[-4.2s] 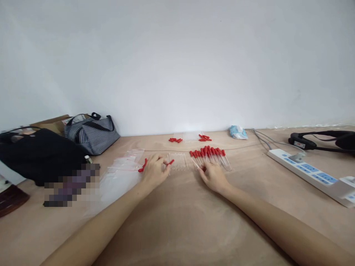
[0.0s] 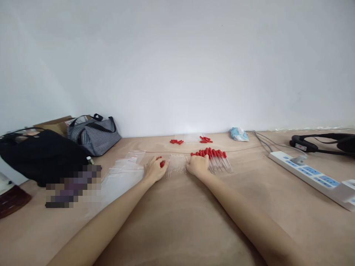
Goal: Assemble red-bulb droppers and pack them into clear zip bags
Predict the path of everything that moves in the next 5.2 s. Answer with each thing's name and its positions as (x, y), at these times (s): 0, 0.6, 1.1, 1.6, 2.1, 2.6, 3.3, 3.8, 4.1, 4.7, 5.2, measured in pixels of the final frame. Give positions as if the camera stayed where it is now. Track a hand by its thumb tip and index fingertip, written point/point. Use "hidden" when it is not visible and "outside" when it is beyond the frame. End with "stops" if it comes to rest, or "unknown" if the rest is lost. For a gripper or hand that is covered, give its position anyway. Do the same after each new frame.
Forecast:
red rubber bulb: hidden (177, 164) (178, 162) (186, 182) (183, 182) (184, 181) (183, 187) (183, 188) (184, 184) (204, 151) hidden
clear glass dropper tube: hidden hidden (204, 162) (204, 169) (196, 179) (195, 181) (195, 186) (193, 187) (194, 184) hidden hidden
red rubber bulb: hidden hidden (158, 157) (180, 151) stops
left hand: (168, 161)/(166, 162) (175, 160)/(174, 159) (180, 165)/(182, 165) (182, 184)/(185, 184) (186, 183)/(188, 184) (186, 183)/(188, 185) (187, 186)/(188, 190) (188, 188)/(188, 191) (187, 186)/(188, 180) (185, 186)/(187, 186) (179, 157)/(179, 159)
right hand: (190, 161)/(192, 165) (197, 163)/(197, 167) (208, 166)/(207, 168) (210, 172)/(205, 173) (203, 181)/(202, 184) (201, 184)/(200, 187) (199, 185)/(200, 189) (197, 186)/(197, 189) (198, 184)/(198, 184) (206, 156)/(205, 157) (193, 162)/(196, 164)

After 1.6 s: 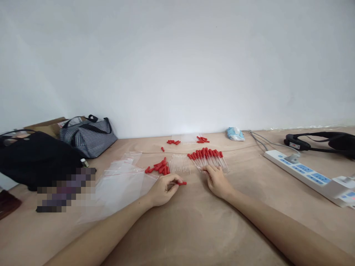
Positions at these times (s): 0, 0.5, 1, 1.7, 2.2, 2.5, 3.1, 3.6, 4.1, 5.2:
red rubber bulb: (183, 183) (179, 183) (181, 182) (180, 188) (180, 189) (181, 185) (201, 152) hidden hidden hidden
clear glass dropper tube: (201, 169) (193, 179) (192, 182) (192, 186) (190, 187) (191, 185) hidden hidden hidden hidden
red rubber bulb: (163, 149) (163, 149) (163, 149) (163, 149) (163, 149) (163, 149) (163, 149) (163, 149) (179, 146) (177, 183)
clear glass dropper tube: hidden hidden hidden hidden hidden hidden hidden hidden (188, 160) (189, 182)
left hand: (179, 185)/(182, 185) (182, 184)/(185, 185) (182, 184)/(185, 186) (183, 187)/(184, 191) (185, 189)/(185, 192) (183, 187)/(185, 181) (182, 187)/(183, 187) (176, 158)/(175, 160) (181, 146)/(182, 143) (179, 185)/(181, 185)
right hand: (207, 172)/(202, 174) (199, 182)/(198, 184) (198, 184)/(197, 187) (196, 186)/(197, 190) (194, 187)/(194, 190) (194, 185)/(195, 185) (203, 157)/(202, 157) (190, 162)/(193, 165) (189, 162)/(192, 166) (196, 184)/(191, 183)

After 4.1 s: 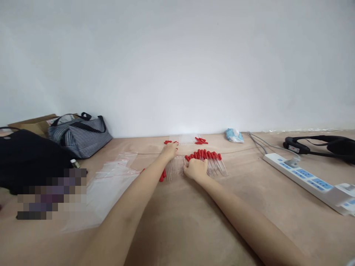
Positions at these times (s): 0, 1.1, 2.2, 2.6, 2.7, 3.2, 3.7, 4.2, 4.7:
red rubber bulb: (176, 148) (173, 189) (176, 197) (175, 192) (175, 191) (195, 154) (195, 157) hidden hidden
clear glass dropper tube: (185, 163) (186, 186) (186, 194) (184, 190) (186, 190) (198, 164) hidden hidden hidden
left hand: (178, 147)/(180, 144) (175, 189)/(177, 190) (180, 197)/(181, 200) (179, 193)/(181, 194) (177, 191)/(180, 186) (176, 193)/(174, 196) (176, 193)/(174, 197) (175, 194)/(174, 197) (153, 169)/(153, 170)
right hand: (186, 164)/(189, 169) (193, 189)/(188, 187) (191, 194)/(188, 196) (188, 193)/(186, 194) (190, 192)/(187, 191) (199, 161)/(198, 159) (196, 161)/(196, 162) (188, 163)/(190, 167) (185, 164)/(188, 167)

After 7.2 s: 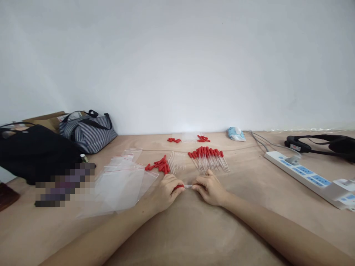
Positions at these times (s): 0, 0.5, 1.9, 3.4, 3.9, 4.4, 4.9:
red rubber bulb: (179, 187) (180, 188) (194, 153) hidden hidden hidden hidden
clear glass dropper tube: hidden hidden hidden (193, 177) (192, 179) (190, 182) (189, 187)
left hand: (183, 187)/(184, 190) (184, 189)/(185, 192) (175, 178)/(175, 180) (183, 188)/(182, 186) (180, 181)/(181, 182) (182, 183)/(183, 186) (185, 189)/(185, 192)
right hand: (193, 186)/(194, 189) (191, 186)/(191, 192) (194, 158)/(196, 159) (200, 179)/(195, 177) (199, 180)/(193, 180) (195, 184)/(190, 185) (194, 186)/(191, 188)

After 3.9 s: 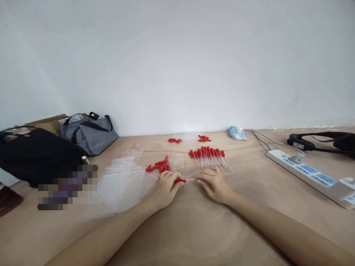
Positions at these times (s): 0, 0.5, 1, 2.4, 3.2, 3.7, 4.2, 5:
red rubber bulb: (181, 181) (180, 183) (180, 189) (216, 153) hidden hidden hidden hidden
clear glass dropper tube: (194, 180) (191, 183) (191, 187) hidden hidden hidden hidden hidden
red rubber bulb: hidden hidden hidden hidden (164, 159) (173, 163) (180, 183) (179, 184)
clear glass dropper tube: hidden hidden hidden hidden (184, 159) (197, 165) (194, 179) (191, 183)
left hand: (181, 182)/(182, 183) (183, 183)/(184, 187) (186, 189)/(186, 193) (178, 184)/(179, 183) (163, 161)/(167, 160) (172, 166)/(178, 163) (181, 185)/(184, 182) (183, 184)/(185, 187)
right hand: (200, 180)/(194, 181) (197, 184)/(191, 185) (196, 186)/(192, 189) (214, 156)/(216, 155) (187, 160)/(188, 162) (198, 165)/(196, 166) (201, 180)/(195, 180) (197, 184)/(192, 185)

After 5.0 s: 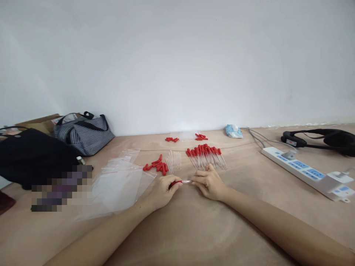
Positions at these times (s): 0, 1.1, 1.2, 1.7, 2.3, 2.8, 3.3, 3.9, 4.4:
red rubber bulb: (176, 183) (180, 182) (180, 183) (199, 151) hidden hidden hidden hidden hidden
red rubber bulb: hidden hidden hidden hidden hidden (156, 166) (160, 166) (178, 178) (176, 179)
clear glass dropper tube: hidden hidden hidden hidden hidden (179, 158) (180, 159) (191, 175) (188, 178)
left hand: (180, 183)/(182, 185) (181, 185)/(184, 186) (180, 183)/(185, 181) (175, 181)/(175, 176) (169, 171)/(169, 174) (161, 166)/(160, 168) (163, 164)/(163, 168) (179, 179)/(183, 181) (180, 180)/(183, 181)
right hand: (194, 182)/(190, 183) (190, 185)/(188, 186) (190, 185)/(188, 185) (199, 156)/(198, 153) (187, 158)/(188, 161) (180, 160)/(183, 161) (180, 160)/(183, 162) (201, 177)/(193, 177) (196, 181)/(189, 181)

